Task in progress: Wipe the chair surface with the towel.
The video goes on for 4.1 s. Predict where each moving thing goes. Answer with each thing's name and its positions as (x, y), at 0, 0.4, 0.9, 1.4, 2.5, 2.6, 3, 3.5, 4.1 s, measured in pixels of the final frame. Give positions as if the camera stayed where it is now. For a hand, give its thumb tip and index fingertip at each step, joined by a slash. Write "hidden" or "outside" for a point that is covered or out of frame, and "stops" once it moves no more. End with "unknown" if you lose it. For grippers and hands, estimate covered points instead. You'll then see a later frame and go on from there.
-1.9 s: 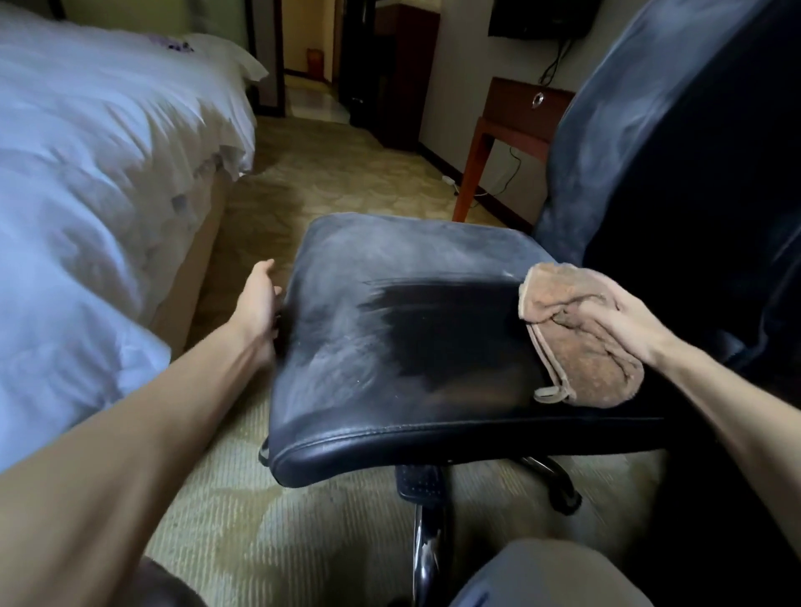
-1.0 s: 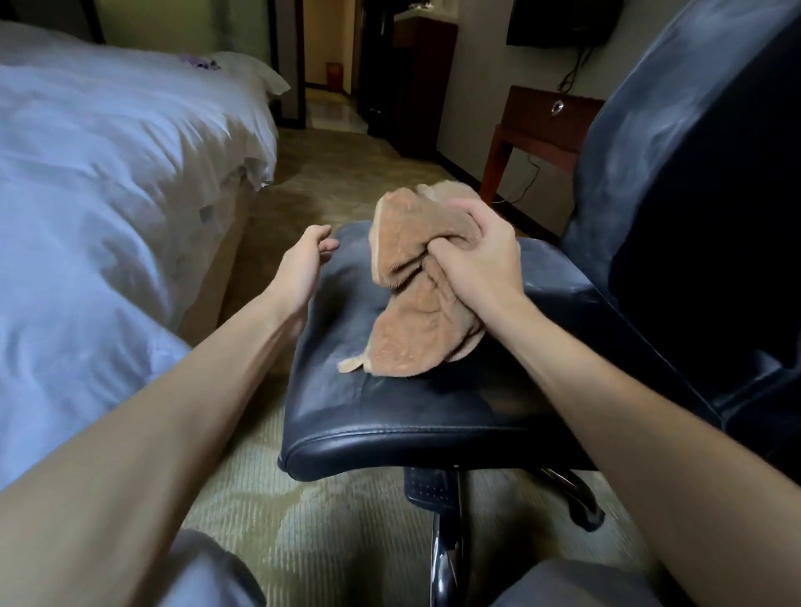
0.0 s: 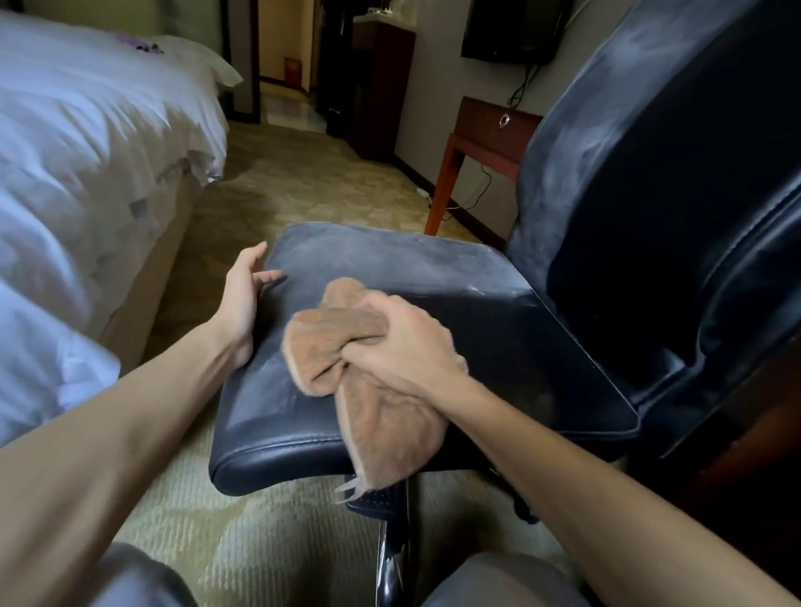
tan towel: (370, 382) (396, 333) (256, 477) (289, 549) (306, 246) (293, 306) (283, 397) (270, 382) (526, 252)
black leather swivel chair: (438, 335) (418, 342) (418, 342) (394, 348) (405, 337) (402, 335) (409, 337) (422, 335) (432, 324)
left hand: (272, 245)/(298, 280) (205, 267)/(253, 325) (187, 261)/(247, 362) (185, 248)/(252, 325) (212, 242)/(265, 302) (212, 239)/(256, 298) (208, 241)/(269, 303) (204, 244)/(270, 305) (240, 287)/(256, 318)
right hand: (338, 346)/(345, 307) (375, 302)/(375, 265) (199, 488)/(188, 456) (278, 553)/(274, 505) (340, 281)/(324, 213) (327, 364)/(286, 232) (306, 446)/(269, 353) (267, 430)/(245, 368) (507, 275)/(535, 245)

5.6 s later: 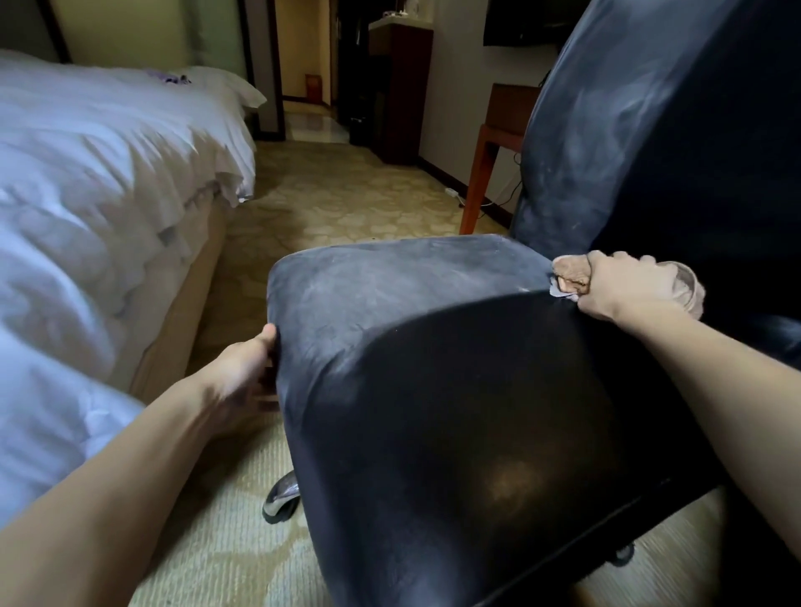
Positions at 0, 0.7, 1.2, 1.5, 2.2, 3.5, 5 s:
tan towel: (607, 280) (373, 414) (362, 419) (292, 465) (279, 410) (353, 485) (431, 456)
black leather swivel chair: (488, 344) (501, 343) (492, 352) (488, 351) (480, 345) (487, 349) (510, 316)
left hand: (271, 325)/(294, 356) (284, 344)/(301, 373) (284, 366)/(297, 397) (274, 362)/(276, 401) (256, 358)/(268, 390) (272, 352)/(286, 402) (266, 260)/(284, 285)
right hand: (577, 297)/(597, 272) (354, 450)/(349, 416) (348, 499)/(330, 456) (248, 561)/(251, 550) (247, 475)/(226, 435) outside/(286, 476) (416, 574)/(398, 476)

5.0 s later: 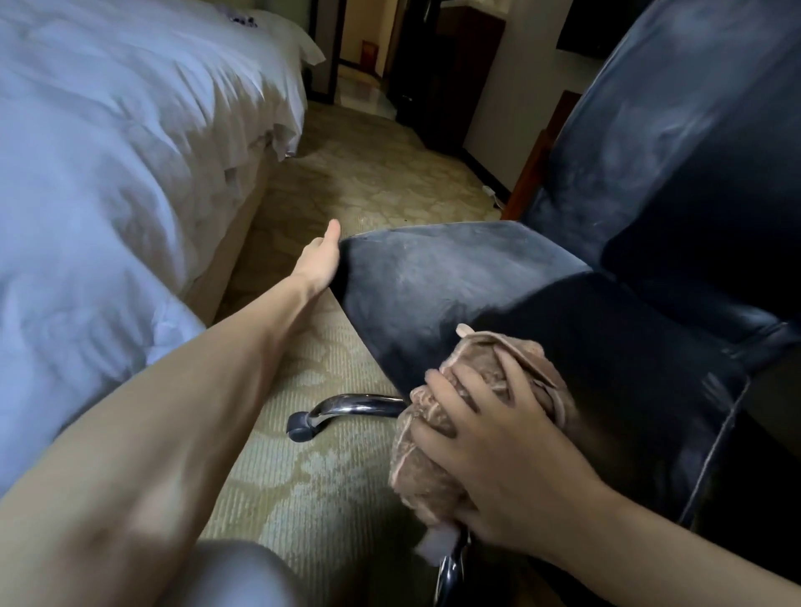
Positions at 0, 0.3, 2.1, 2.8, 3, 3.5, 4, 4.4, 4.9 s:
tan towel: (469, 426) (448, 404) (535, 404) (549, 408) (574, 368) (706, 287) (686, 329) (697, 440) (710, 332)
black leather swivel chair: (551, 319) (541, 317) (536, 312) (533, 316) (531, 319) (535, 324) (546, 326) (547, 325) (561, 326)
left hand: (334, 218)/(339, 245) (324, 222)/(339, 260) (358, 270)/(348, 299) (354, 295)/(336, 328) (404, 250)/(353, 239) (657, 365)/(616, 343) (650, 387)/(613, 350) (640, 399)/(592, 374) (541, 486)/(574, 368)
right hand: (442, 522)/(435, 437) (419, 465)/(409, 431) (509, 440)/(500, 383) (541, 453)/(520, 382) (564, 390)/(560, 332) (689, 296)/(711, 274) (684, 339)/(679, 321) (681, 463)/(696, 446) (707, 334)/(718, 310)

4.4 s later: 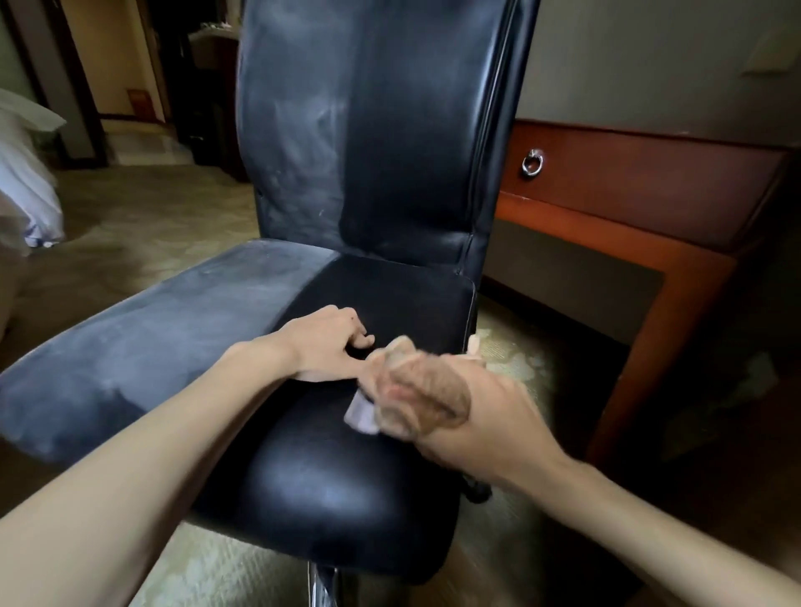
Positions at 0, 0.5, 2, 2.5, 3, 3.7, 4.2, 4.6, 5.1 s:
tan towel: (416, 390) (430, 283) (366, 266) (381, 323) (193, 392) (492, 350) (518, 320) (310, 407) (346, 423)
black leather swivel chair: (294, 338) (279, 341) (300, 342) (310, 344) (312, 340) (326, 336) (306, 346) (303, 349) (288, 356)
left hand: (388, 369)/(366, 360) (282, 520)/(331, 367) (156, 350)/(147, 346) (138, 372)/(131, 403) (164, 385)/(116, 396) (121, 368)/(136, 404) (158, 375)/(159, 362) (154, 374)/(176, 367) (110, 379)/(145, 380)
right hand: (400, 422)/(425, 393) (423, 287)/(432, 261) (359, 276)/(366, 260) (369, 341)/(403, 328) (160, 417)/(213, 362) (466, 360)/(485, 349) (507, 321)/(533, 312) (292, 450)/(313, 391) (368, 457)/(341, 391)

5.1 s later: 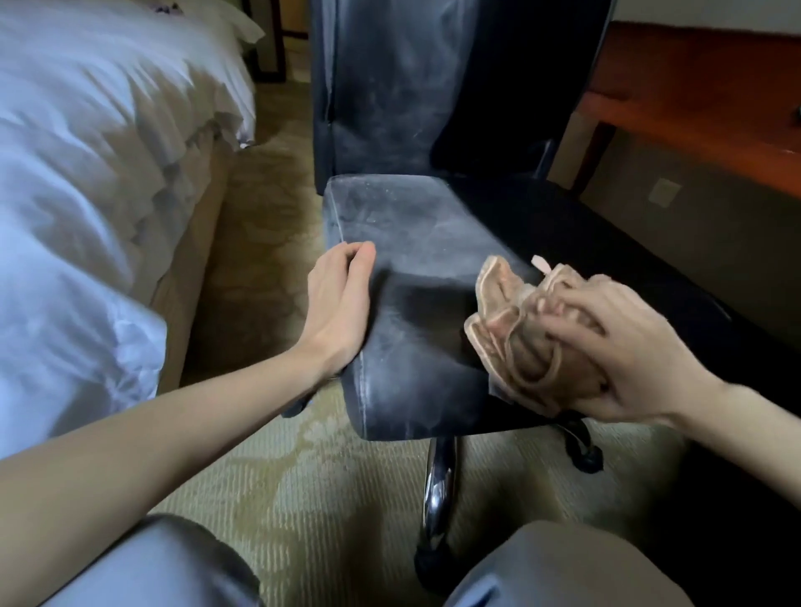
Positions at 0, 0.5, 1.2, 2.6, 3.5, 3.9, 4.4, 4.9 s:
tan towel: (532, 340) (374, 270) (339, 310) (379, 393) (440, 340) (427, 331) (364, 343) (332, 216)
black leather swivel chair: (501, 263) (498, 262) (491, 266) (506, 267) (499, 261) (462, 270) (390, 277) (373, 271)
left hand: (363, 244)/(378, 254) (336, 220)/(381, 261) (324, 219)/(378, 253) (339, 248)/(329, 246) (376, 303)/(356, 287) (316, 315)/(317, 290) (281, 315)/(232, 255) (265, 306)/(229, 252)
right hand: (547, 377)/(533, 311) (397, 296)/(379, 231) (357, 344)/(334, 290) (378, 404)/(356, 398) (471, 362)/(454, 297) (458, 353)/(440, 281) (362, 344)/(359, 282) (335, 221)/(337, 199)

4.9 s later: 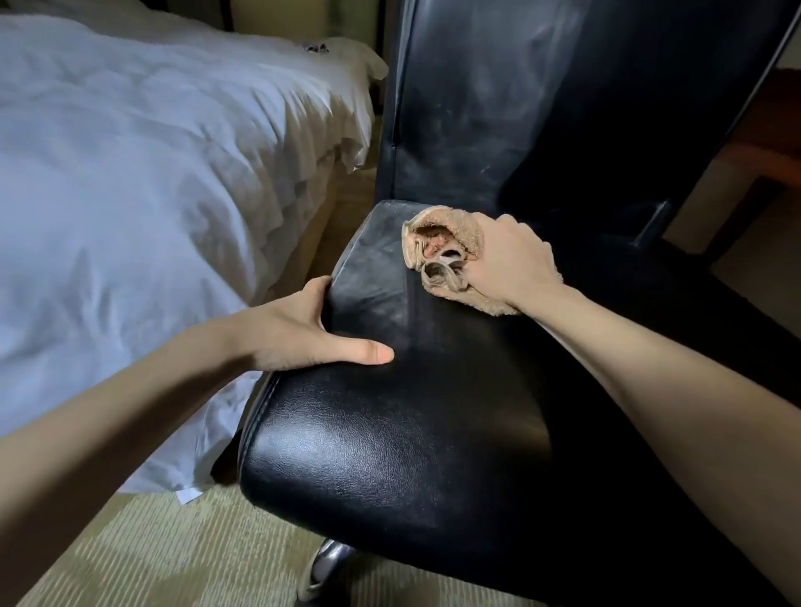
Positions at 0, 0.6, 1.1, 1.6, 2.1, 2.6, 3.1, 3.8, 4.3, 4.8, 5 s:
tan towel: (457, 257) (479, 421) (520, 240) (525, 216) (517, 278) (528, 253) (496, 261) (463, 259) (410, 252) (426, 250) (422, 253)
black leather swivel chair: (507, 332) (525, 334) (519, 336) (496, 320) (514, 335) (498, 306) (506, 317) (513, 305) (496, 303) (491, 292) (502, 303)
left hand: (391, 354)/(349, 279) (398, 370)/(359, 281) (452, 288)/(420, 226) (485, 330)/(467, 281) (493, 342)/(465, 316) (490, 354)/(482, 305) (488, 352)/(490, 312) (461, 337)/(462, 300) (454, 344)/(465, 309) (370, 265)/(375, 260) (323, 278)/(322, 275)
right hand: (460, 263)/(464, 239) (496, 425)/(467, 353) (470, 277)/(509, 218) (483, 223)/(520, 225) (499, 258)/(514, 262) (469, 218)/(493, 213) (443, 217)/(459, 218) (392, 223)/(406, 220) (343, 226)/(365, 214) (376, 220)/(405, 213) (352, 227)/(380, 220)

